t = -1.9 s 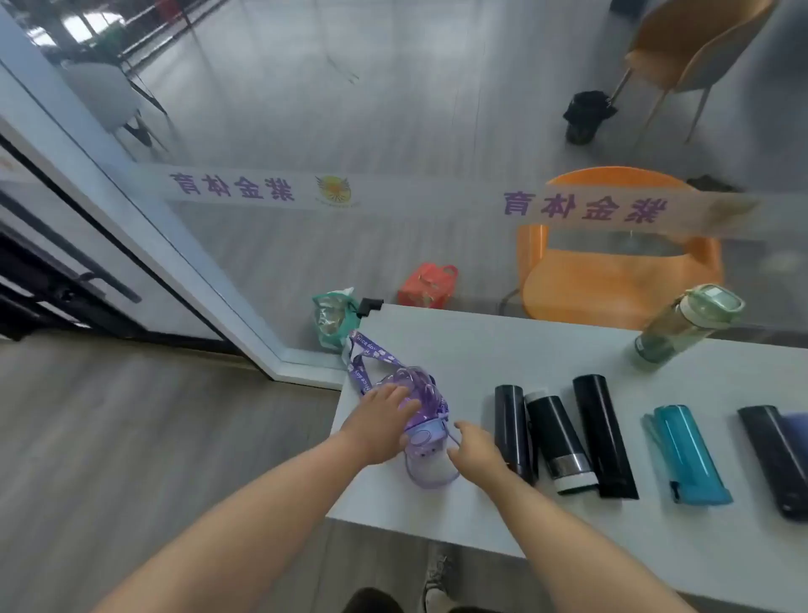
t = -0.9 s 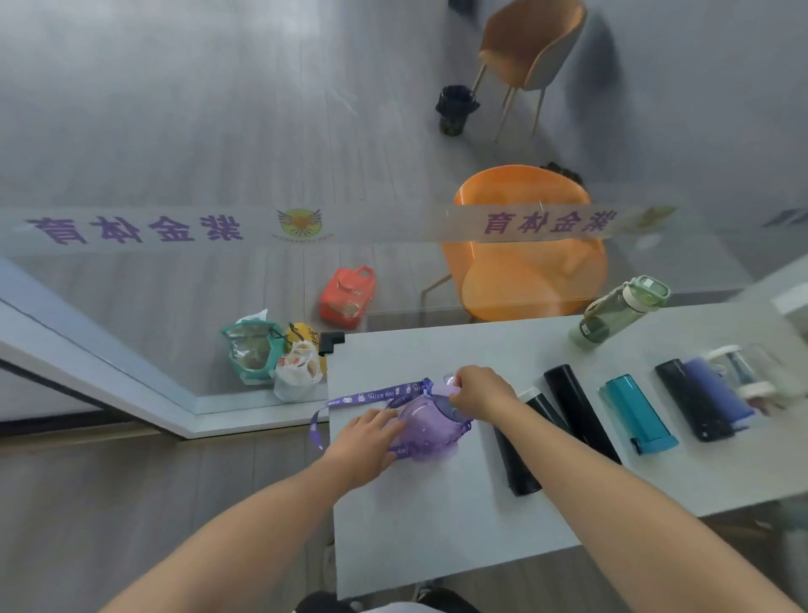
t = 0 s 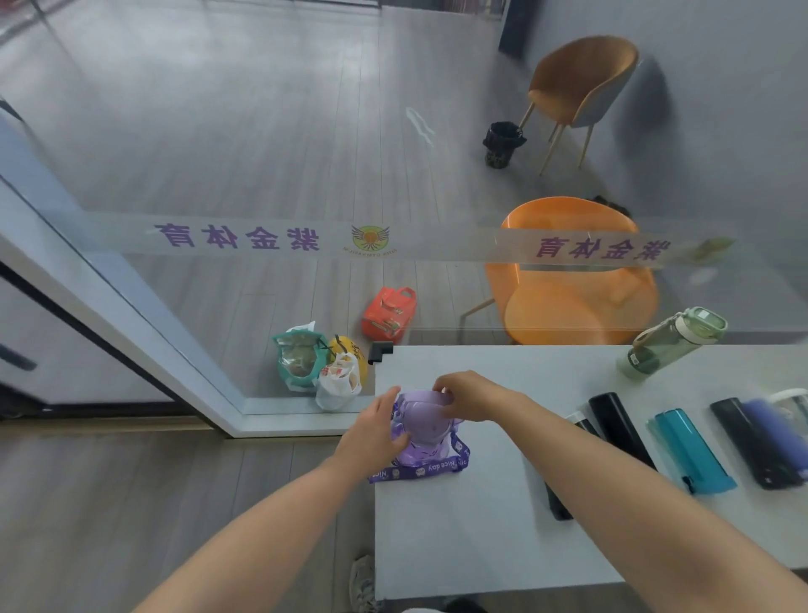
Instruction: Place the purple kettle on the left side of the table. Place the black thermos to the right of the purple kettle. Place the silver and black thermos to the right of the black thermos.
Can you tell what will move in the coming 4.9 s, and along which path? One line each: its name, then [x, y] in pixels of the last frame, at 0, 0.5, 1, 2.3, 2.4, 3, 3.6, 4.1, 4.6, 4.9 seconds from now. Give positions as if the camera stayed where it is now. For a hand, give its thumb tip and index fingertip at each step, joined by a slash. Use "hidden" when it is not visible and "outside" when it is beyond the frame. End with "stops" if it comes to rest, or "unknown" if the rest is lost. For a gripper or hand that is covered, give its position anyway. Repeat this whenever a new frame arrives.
black thermos with loop handle: [558, 504] [558, 504] [558, 504] [523, 426] [521, 421] stops
silver and black thermos: [583, 423] [583, 423] [583, 423] [583, 423] [583, 423] [596, 461] [586, 454] [582, 438] [573, 435] [573, 435]
left hand: [411, 432]/[398, 386] [500, 418]/[507, 410] [576, 513]/[563, 489] [518, 427]/[519, 408] [517, 421]/[514, 404] [608, 477]/[607, 473] [621, 488]/[597, 465] [605, 436]/[597, 421] [647, 454]/[652, 450] [653, 488]/[654, 480]
right hand: [438, 412]/[437, 397] [546, 391]/[548, 396] [601, 515]/[583, 486] [542, 422]/[532, 410] [540, 414]/[531, 403] [645, 494]/[626, 462] [634, 497]/[603, 443] [622, 444]/[600, 417] [651, 436]/[638, 426] [684, 483]/[671, 459]

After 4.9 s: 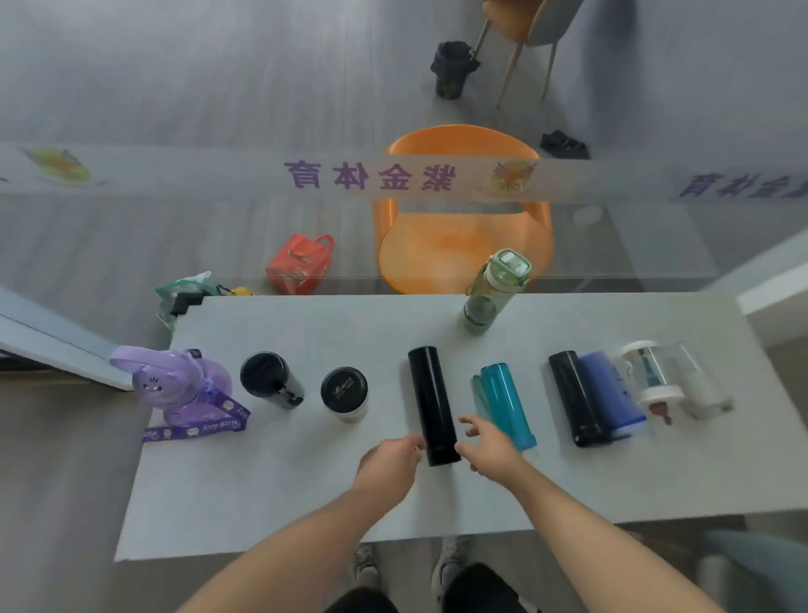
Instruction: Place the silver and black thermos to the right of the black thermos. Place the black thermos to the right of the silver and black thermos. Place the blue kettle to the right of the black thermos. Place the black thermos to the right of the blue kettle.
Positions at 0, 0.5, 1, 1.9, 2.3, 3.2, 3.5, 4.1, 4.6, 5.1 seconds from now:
tall slim black thermos: [433, 404] [437, 409] [438, 410] [426, 378] stops
dark thermos with wide lid: [578, 398] [578, 398] [578, 398] [578, 398] [578, 398] [578, 398] [578, 399] [565, 398] [575, 372] [570, 374]
left hand: [413, 451]/[423, 442] [455, 466]/[438, 441] [445, 418]/[433, 403] [509, 447]/[507, 421] [515, 451]/[511, 425] [566, 426]/[566, 418] [580, 445]/[575, 431] [583, 442]/[569, 417] [596, 386]/[587, 366] [633, 425]/[635, 412]
right hand: [458, 444]/[461, 419] [456, 467]/[455, 414] [457, 412]/[450, 393] [538, 440]/[536, 403] [526, 446]/[525, 414] [593, 405]/[585, 394] [612, 447]/[600, 419] [597, 442]/[591, 406] [608, 379]/[599, 370] [672, 423]/[661, 408]

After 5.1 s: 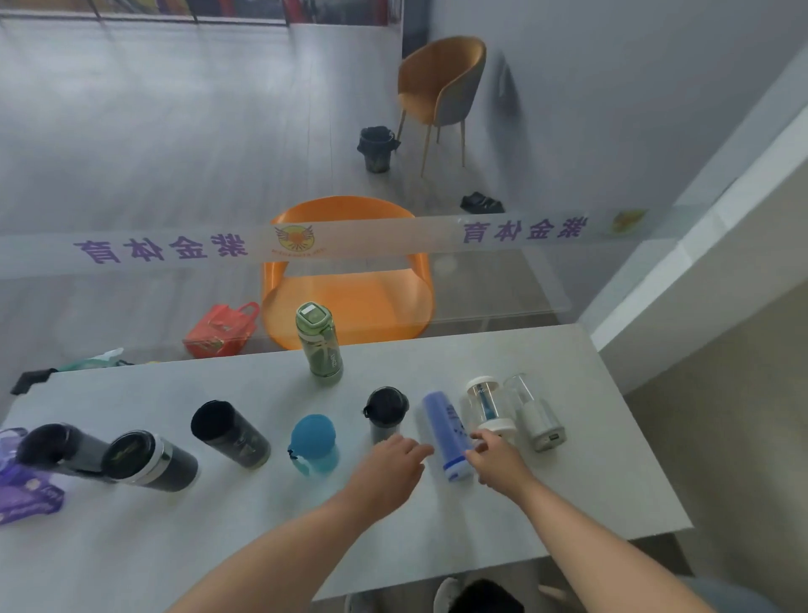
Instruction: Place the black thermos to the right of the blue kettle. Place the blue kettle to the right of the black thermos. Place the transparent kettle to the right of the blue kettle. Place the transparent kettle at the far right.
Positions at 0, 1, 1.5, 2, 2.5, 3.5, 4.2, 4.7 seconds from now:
periwinkle blue bottle: [447, 435] [460, 435] [455, 416] [447, 419] stops
transparent bottle with white lid: [489, 408] [489, 408] [489, 408] [489, 408] [492, 412] [492, 391] [501, 396] [501, 396]
transparent bottle with grey lid: [534, 411] [534, 411] [534, 411] [534, 411] [534, 411] [534, 411] [545, 405] [586, 395]
left hand: [420, 460]/[429, 446] [464, 445]/[451, 428] [454, 423]/[452, 414] [515, 450]/[507, 433] [507, 437]/[495, 423] [541, 424]/[535, 401] [567, 434]/[548, 416] [587, 395]/[567, 381]
right hand: [471, 454]/[470, 440] [477, 440]/[471, 419] [493, 407]/[490, 407] [535, 437]/[524, 423] [511, 432]/[510, 414] [568, 404]/[559, 399] [567, 419]/[562, 409] [602, 399]/[597, 402]

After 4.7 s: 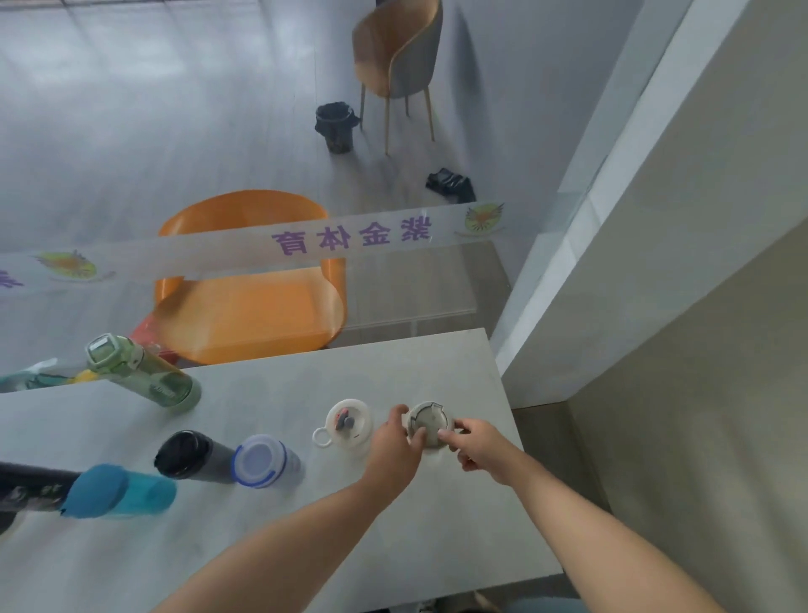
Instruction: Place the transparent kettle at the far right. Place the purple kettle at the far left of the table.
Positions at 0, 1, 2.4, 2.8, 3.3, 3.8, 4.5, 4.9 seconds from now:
left hand: [424, 429]/[409, 410] [259, 456]/[279, 436] outside outside outside outside outside outside
right hand: [440, 434]/[441, 435] [323, 411]/[334, 402] outside outside outside outside outside outside

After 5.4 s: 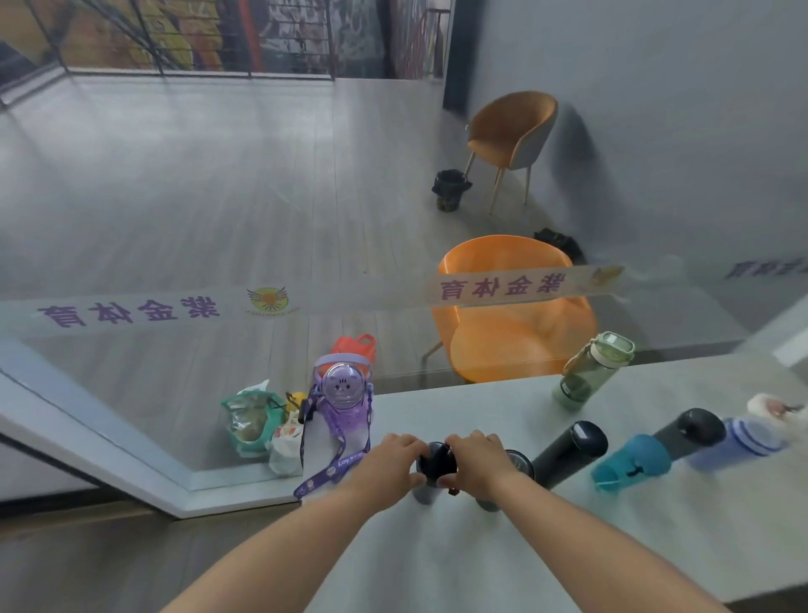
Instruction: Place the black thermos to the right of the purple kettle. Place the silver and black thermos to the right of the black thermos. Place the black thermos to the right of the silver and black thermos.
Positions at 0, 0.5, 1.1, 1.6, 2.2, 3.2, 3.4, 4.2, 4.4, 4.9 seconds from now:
black thermos with loop handle: [433, 470] [420, 408] [413, 387] stops
silver and black thermos: [508, 478] [508, 478] [508, 478] [508, 478] [503, 456] [480, 383] stops
tall slim black thermos: [568, 454] [568, 454] [568, 454] [568, 454] [568, 454] [568, 454] [568, 454] [583, 448] [575, 440] [556, 379]
left hand: [424, 472]/[428, 450] [411, 410]/[410, 395] [405, 391]/[404, 376] [473, 443]/[471, 425] [499, 476]/[496, 451] [475, 397]/[471, 377] [472, 398]/[469, 376] [579, 445]/[582, 426] [572, 444]/[569, 420] [525, 397]/[526, 365]
right hand: [438, 478]/[448, 452] [429, 405]/[422, 379] [424, 382]/[415, 355] [494, 423]/[495, 400] [519, 464]/[508, 432] [490, 388]/[480, 357] [486, 387]/[480, 357] [595, 461]/[589, 430] [583, 448]/[582, 427] [560, 386]/[550, 364]

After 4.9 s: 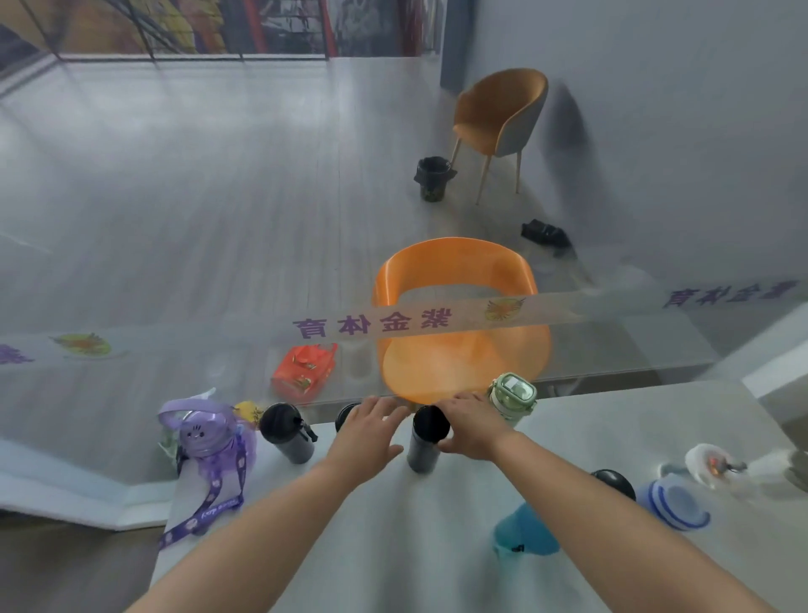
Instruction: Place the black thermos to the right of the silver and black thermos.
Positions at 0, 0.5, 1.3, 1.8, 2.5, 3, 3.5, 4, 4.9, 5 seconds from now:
silver and black thermos: [346, 418] [366, 429] [357, 423] [348, 428] [339, 423] [350, 425] [353, 425] [353, 425] [342, 412] [342, 412]
tall slim black thermos: [427, 437] [424, 423] [397, 419] [397, 419] [397, 419] [398, 418] [390, 414] [391, 414] [405, 414] [410, 415]
left hand: [398, 453]/[404, 414] [365, 439]/[371, 401] [328, 444]/[333, 386] [280, 445]/[290, 404] [324, 434]/[324, 382] [350, 430]/[363, 398] [355, 430]/[364, 397] [354, 428]/[365, 395] [423, 424]/[429, 372] [424, 423]/[434, 377]
right hand: [437, 443]/[435, 413] [432, 434]/[426, 395] [382, 421]/[377, 377] [356, 439]/[340, 403] [349, 423]/[342, 373] [416, 426]/[403, 388] [406, 422]/[392, 388] [405, 420]/[392, 384] [466, 402]/[471, 353] [487, 410]/[491, 364]

